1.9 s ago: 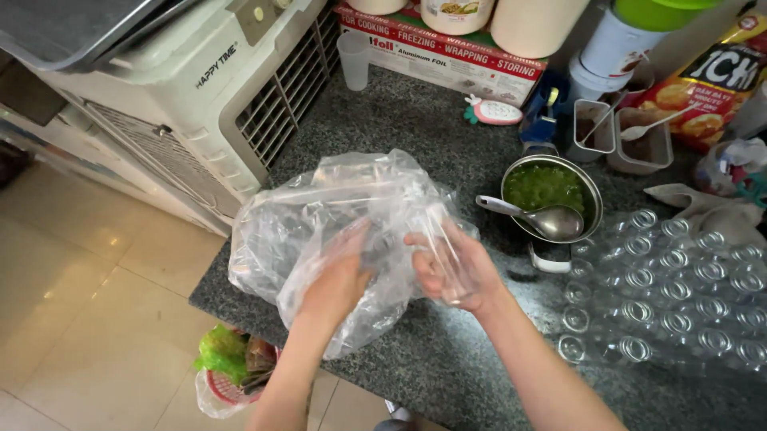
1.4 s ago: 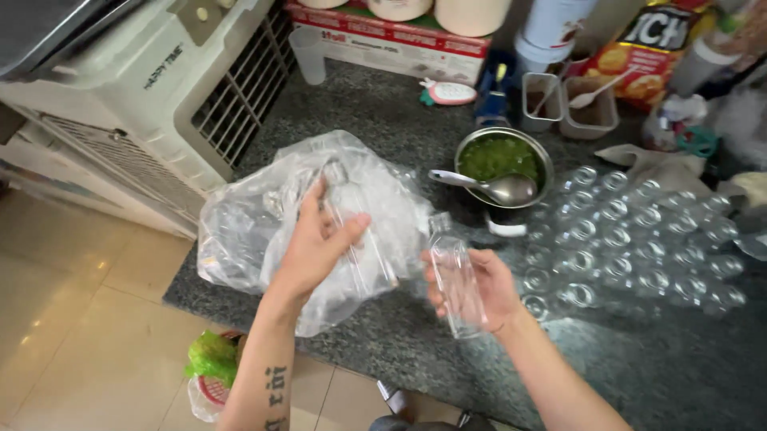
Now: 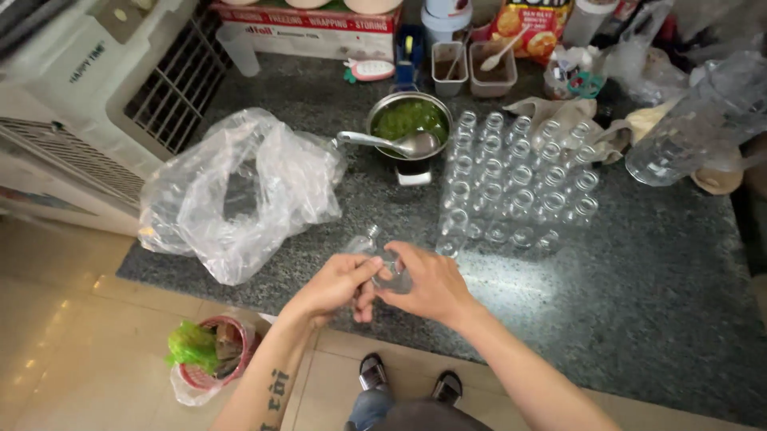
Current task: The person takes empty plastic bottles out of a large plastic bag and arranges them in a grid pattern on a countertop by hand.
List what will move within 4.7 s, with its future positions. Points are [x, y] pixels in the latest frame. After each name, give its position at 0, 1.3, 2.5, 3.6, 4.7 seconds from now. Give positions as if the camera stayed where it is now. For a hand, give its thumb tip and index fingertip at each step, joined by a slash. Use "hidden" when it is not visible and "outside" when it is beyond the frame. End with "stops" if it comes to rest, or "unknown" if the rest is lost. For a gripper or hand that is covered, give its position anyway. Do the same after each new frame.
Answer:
clear empty plastic bottle: [391, 271] [490, 260] [480, 234] stops
clear empty plastic bottle: [361, 250] [384, 243] [408, 239] [508, 245] hidden
left hand: [379, 256]/[386, 275] [410, 243]/[414, 235] [412, 275]/[391, 229] [421, 288]/[412, 250] [180, 202]/[157, 210]
right hand: [380, 295]/[385, 245] [484, 279]/[509, 248] [424, 287]/[433, 257] [504, 260]/[527, 240] [223, 192]/[226, 188]

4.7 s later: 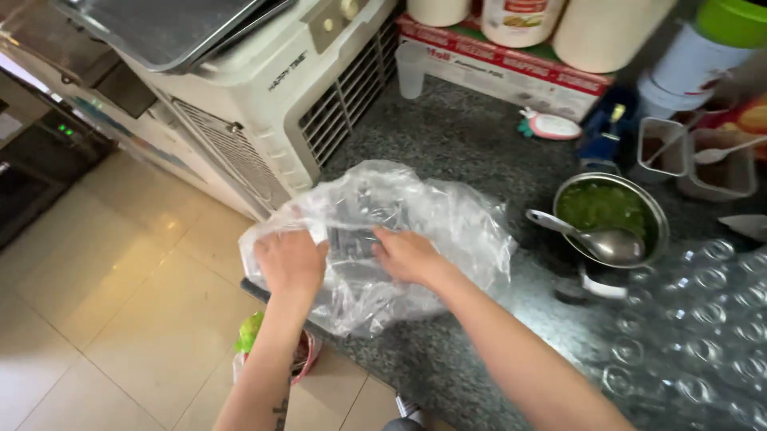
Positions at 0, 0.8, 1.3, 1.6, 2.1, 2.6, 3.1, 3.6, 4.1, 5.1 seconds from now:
large clear plastic bag: [381, 245] [396, 246] [392, 243] [387, 244] [379, 240] [366, 239] [370, 230] [372, 235] [375, 244] [364, 246]
clear empty plastic bottle: hidden hidden hidden [369, 233] [444, 287] [452, 266] [432, 260] [403, 265] [408, 260] [585, 417]
clear empty plastic bottle: hidden hidden hidden hidden hidden hidden hidden hidden [337, 245] [498, 380]
clear empty plastic bottle: hidden hidden hidden hidden hidden hidden hidden hidden [356, 257] [518, 397]
left hand: [330, 244]/[305, 245] [334, 245]/[335, 247] [317, 260]/[311, 262] [317, 254]/[313, 238] [337, 233]/[327, 226] [354, 231]/[327, 210] [371, 225]/[325, 197] [366, 205]/[324, 197] [377, 240]/[359, 231] [467, 418]/[510, 354]
right hand: [377, 246]/[375, 236] [334, 242]/[363, 224] [353, 245]/[376, 245] [348, 246]/[380, 243] [450, 262]/[432, 257] [474, 260]/[456, 251] [445, 255]/[436, 247] [410, 260]/[412, 253] [414, 248]/[431, 243] outside/[585, 379]

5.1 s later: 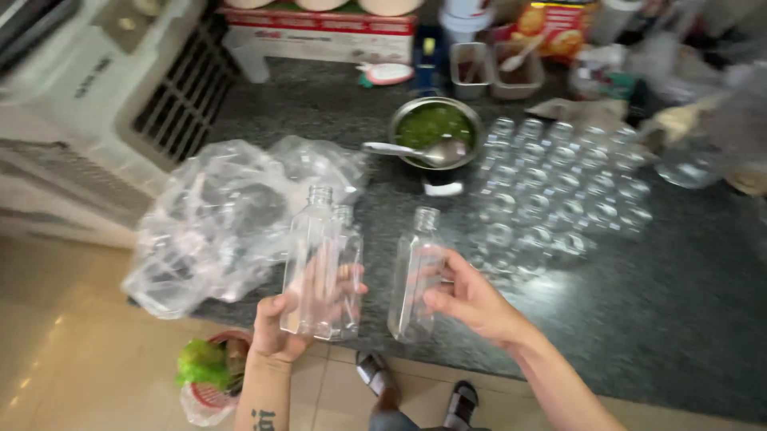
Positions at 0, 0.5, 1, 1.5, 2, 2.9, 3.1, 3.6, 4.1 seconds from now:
clear empty plastic bottle: [415, 278] [592, 281] [574, 258] [595, 260] stops
clear empty plastic bottle: [312, 263] [481, 294] [484, 297] [716, 306] [648, 274] [627, 264] stops
clear empty plastic bottle: [343, 275] [487, 311] [492, 313] [657, 310] [564, 277] [489, 300] [488, 291] [489, 282] [489, 278]
left hand: [290, 301]/[338, 248] [451, 325]/[453, 270] [457, 332]/[448, 271] [662, 371]/[627, 260] [542, 297]/[508, 240] [490, 319]/[464, 287] [497, 311]/[466, 284] [504, 304]/[471, 282] [499, 304]/[465, 282]
right hand: [428, 295]/[419, 253] [584, 301]/[603, 276] [573, 283]/[593, 258] [635, 335]/[638, 293] [615, 290]/[645, 266] [542, 316]/[543, 301] [508, 312]/[508, 289] [504, 298]/[494, 289] [513, 292]/[499, 288]

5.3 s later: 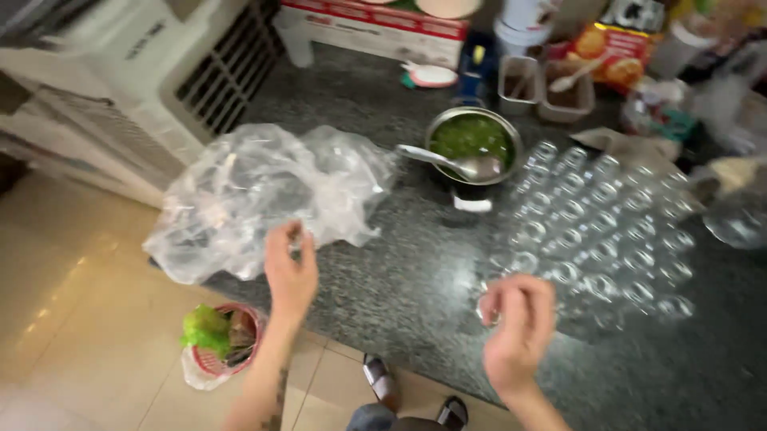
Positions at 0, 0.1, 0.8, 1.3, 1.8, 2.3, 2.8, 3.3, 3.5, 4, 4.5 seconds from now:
large clear plastic bag: [270, 198] [270, 198] [267, 186] [281, 195] [293, 200] [282, 199] [266, 168] [256, 167] stops
clear empty plastic bottle: hidden hidden hidden hidden hidden [276, 181] [210, 230] [297, 222] [371, 270] [551, 351] [527, 311]
left hand: [307, 235]/[301, 223] [251, 216]/[253, 211] [250, 180]/[254, 180] [307, 175]/[313, 172] [317, 166]/[315, 152] [297, 169]/[282, 161] [193, 211]/[220, 192] [295, 251]/[283, 200] [360, 303]/[351, 235] [449, 355]/[439, 303] [422, 357]/[417, 312]
right hand: [509, 290]/[499, 292] [426, 244]/[416, 242] [288, 178]/[288, 154] [345, 162]/[354, 152] [356, 167]/[360, 170] [322, 179]/[345, 165] [323, 129]/[348, 109] [293, 242]/[300, 205] [358, 295]/[375, 241] [544, 364]/[573, 335] [525, 327]/[549, 303]

